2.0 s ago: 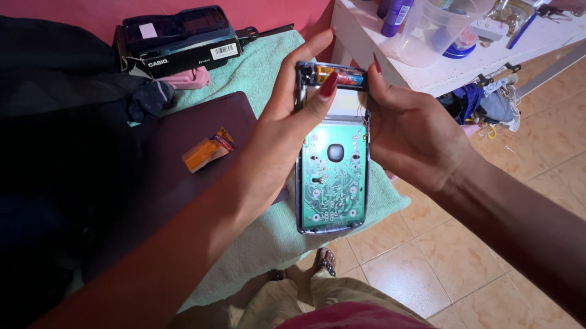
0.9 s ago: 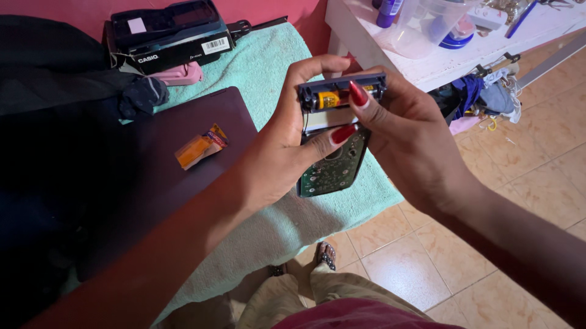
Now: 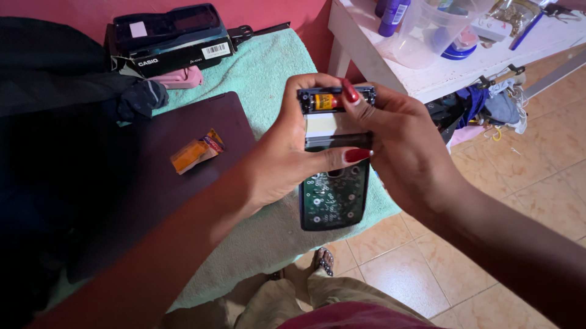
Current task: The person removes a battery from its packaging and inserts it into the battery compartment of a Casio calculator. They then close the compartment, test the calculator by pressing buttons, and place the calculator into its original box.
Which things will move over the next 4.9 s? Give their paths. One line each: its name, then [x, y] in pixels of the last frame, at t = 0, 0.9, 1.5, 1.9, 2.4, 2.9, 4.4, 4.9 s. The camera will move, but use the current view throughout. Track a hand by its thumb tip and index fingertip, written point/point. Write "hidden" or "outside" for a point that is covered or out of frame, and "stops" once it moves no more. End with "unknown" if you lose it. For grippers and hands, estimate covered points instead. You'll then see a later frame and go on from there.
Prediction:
dark blue Casio calculator: [335, 160] [315, 179] [177, 184] [119, 151] [135, 115] [188, 115] [262, 100] [262, 100]
dark calculator back panel: [167, 25] [167, 25] [167, 25] [167, 25] [167, 25] [167, 25] [211, 12] [320, 103]
left hand: [356, 158]/[334, 89] [330, 156]/[304, 109] [176, 157]/[186, 130] [120, 126]/[143, 111] [125, 86]/[159, 84] [162, 83]/[196, 76] [169, 19]/outside [250, 61]/[242, 44]
right hand: [355, 96]/[337, 99] [326, 107]/[308, 115] [193, 108]/[186, 122] [201, 55]/[201, 65] [190, 70]/[178, 61] [195, 44]/[193, 47] [220, 31]/outside [331, 95]/[326, 80]

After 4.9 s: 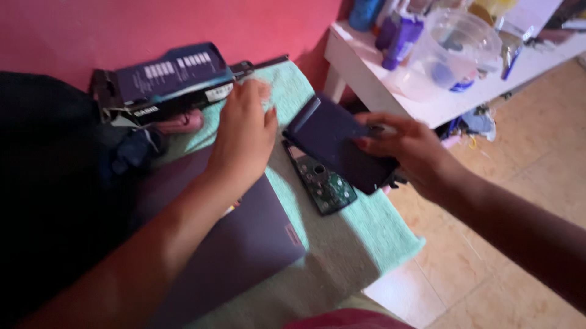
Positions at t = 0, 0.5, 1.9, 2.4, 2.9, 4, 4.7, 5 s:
dark blue Casio calculator: [320, 178] [320, 178] [304, 162] [306, 163] [312, 165] [314, 168] [325, 115] [342, 121]
dark calculator back panel: [342, 144] [341, 182] [317, 162] [317, 163] [321, 168] [318, 172] [322, 137] [333, 142]
left hand: [272, 110]/[263, 93] [285, 142]/[286, 141] [282, 132]/[286, 134] [287, 141]/[288, 137] [289, 146]/[288, 137] [299, 152]/[289, 147] [308, 149]/[316, 124] [325, 147]/[331, 123]
right hand: [365, 144]/[354, 125] [351, 190]/[358, 165] [305, 186]/[339, 144] [303, 188]/[339, 145] [332, 182]/[353, 166] [323, 162]/[334, 138] [343, 146]/[343, 122] [354, 149]/[355, 118]

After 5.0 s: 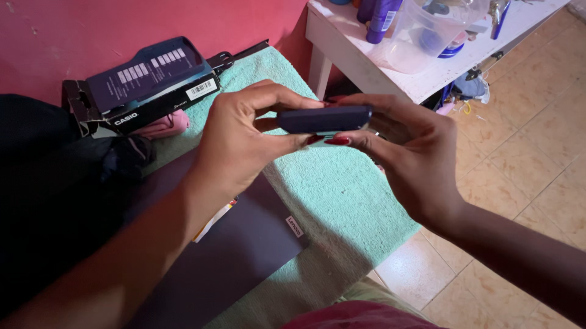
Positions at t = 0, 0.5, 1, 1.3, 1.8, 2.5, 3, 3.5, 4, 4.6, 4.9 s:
dark blue Casio calculator: [324, 118] [336, 123] [330, 125] [333, 122] [335, 109] [331, 112] [360, 119] [354, 101] [339, 106] [347, 90] [349, 91]
dark calculator back panel: [324, 131] [335, 143] [330, 132] [333, 135] [334, 122] [332, 121] [343, 117] [353, 114] [339, 109] [346, 101] [349, 102]
left hand: [315, 139]/[319, 111] [329, 139]/[331, 107] [296, 125]/[293, 103] [317, 139]/[323, 110] [308, 118]/[308, 97] [310, 125]/[320, 99] [348, 120]/[362, 105] [338, 111]/[341, 89] [324, 107]/[317, 82] [339, 76]/[341, 36] [336, 81]/[337, 44]
right hand: [347, 138]/[344, 103] [357, 126]/[356, 109] [354, 140]/[348, 115] [356, 142]/[351, 113] [369, 130]/[374, 85] [367, 130]/[368, 101] [365, 130]/[365, 102] [388, 111]/[392, 76] [378, 89]/[379, 76] [369, 88]/[370, 55] [372, 85]/[372, 63]

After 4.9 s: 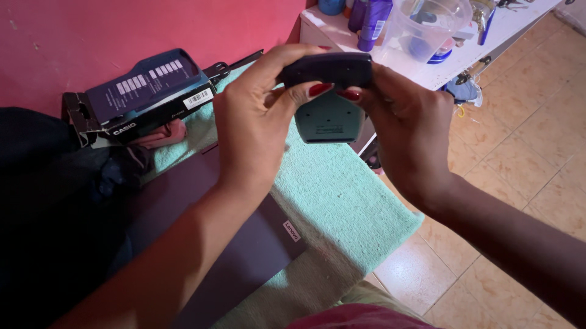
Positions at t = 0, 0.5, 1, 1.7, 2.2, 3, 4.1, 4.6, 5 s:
dark blue Casio calculator: [329, 96] [340, 123] [331, 121] [359, 139] [314, 162] [157, 185] [213, 138] [266, 114] [263, 117]
blue calculator slide cover: [145, 84] [145, 84] [145, 84] [145, 84] [145, 84] [106, 89] [260, 85] [327, 140] [318, 144]
left hand: [315, 87]/[314, 52] [310, 114]/[338, 100] [279, 146]/[299, 91] [354, 76]/[343, 94] [257, 104]/[272, 111] [54, 196]/[125, 148] [141, 125]/[188, 96] [213, 86]/[250, 68] [211, 90]/[244, 81]
right hand: [350, 91]/[350, 69] [371, 77]/[317, 111] [369, 122]/[342, 93] [393, 141]/[380, 110] [343, 152]/[322, 140] [179, 97]/[148, 62] [328, 92]/[297, 73] [380, 143]/[349, 132] [364, 183]/[341, 142]

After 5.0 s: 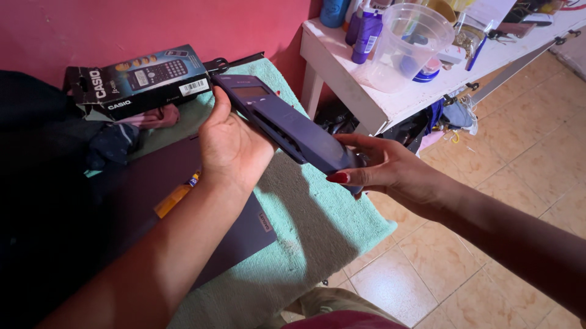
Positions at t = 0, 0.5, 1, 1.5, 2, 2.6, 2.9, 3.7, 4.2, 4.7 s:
dark blue Casio calculator: [259, 113] [274, 125] [284, 130] [254, 109] [274, 124] [268, 129] [230, 143] [145, 143] [204, 134] [227, 146]
blue calculator slide cover: [305, 139] [294, 130] [295, 127] [318, 149] [297, 134] [272, 125] [229, 136] [139, 136] [201, 129] [227, 143]
black Casio box: [140, 82] [140, 82] [140, 82] [140, 82] [140, 82] [140, 82] [140, 82] [156, 91] [239, 96] [268, 99]
left hand: [215, 85]/[245, 79] [235, 88]/[251, 79] [244, 95]/[265, 84] [203, 79]/[237, 80] [239, 87]/[252, 76] [224, 94]/[242, 81] [195, 121]/[190, 105] [97, 133]/[103, 111] [174, 115]/[183, 87] [220, 123]/[219, 81]
right hand: [343, 177]/[330, 144] [327, 175]/[324, 142] [310, 161]/[318, 134] [351, 186]/[332, 140] [339, 179]/[317, 131] [292, 161]/[289, 118] [253, 165]/[246, 114] [209, 73]/[207, 78] [287, 130]/[276, 123] [289, 128]/[288, 102]

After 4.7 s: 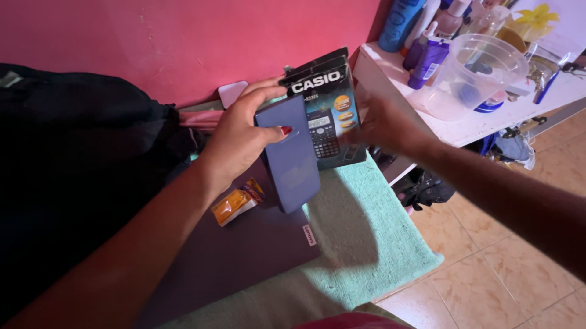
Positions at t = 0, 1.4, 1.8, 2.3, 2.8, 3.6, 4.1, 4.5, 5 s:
dark blue Casio calculator: [287, 155] [272, 154] [261, 125] [249, 45] [284, 40] hidden hidden hidden hidden
blue calculator slide cover: [289, 153] [273, 149] [262, 121] [252, 41] [287, 36] hidden hidden hidden hidden
black Casio box: [327, 114] [315, 100] [313, 105] [335, 111] [324, 116] [315, 115] [303, 117] [284, 124] [227, 115]
left hand: [284, 133]/[288, 94] [259, 123]/[267, 106] [233, 95]/[237, 83] [211, 6]/outside [263, 4]/outside [262, 21]/[257, 9] [267, 79]/[280, 56] [246, 95]/[258, 87] [185, 98]/[173, 108]
right hand: [341, 143]/[342, 118] [312, 125]/[337, 87] [312, 132]/[340, 72] [327, 154]/[359, 78] [326, 164]/[351, 87] [314, 162]/[344, 87] [309, 161]/[332, 86] [296, 161]/[302, 91] [259, 142]/[210, 80]

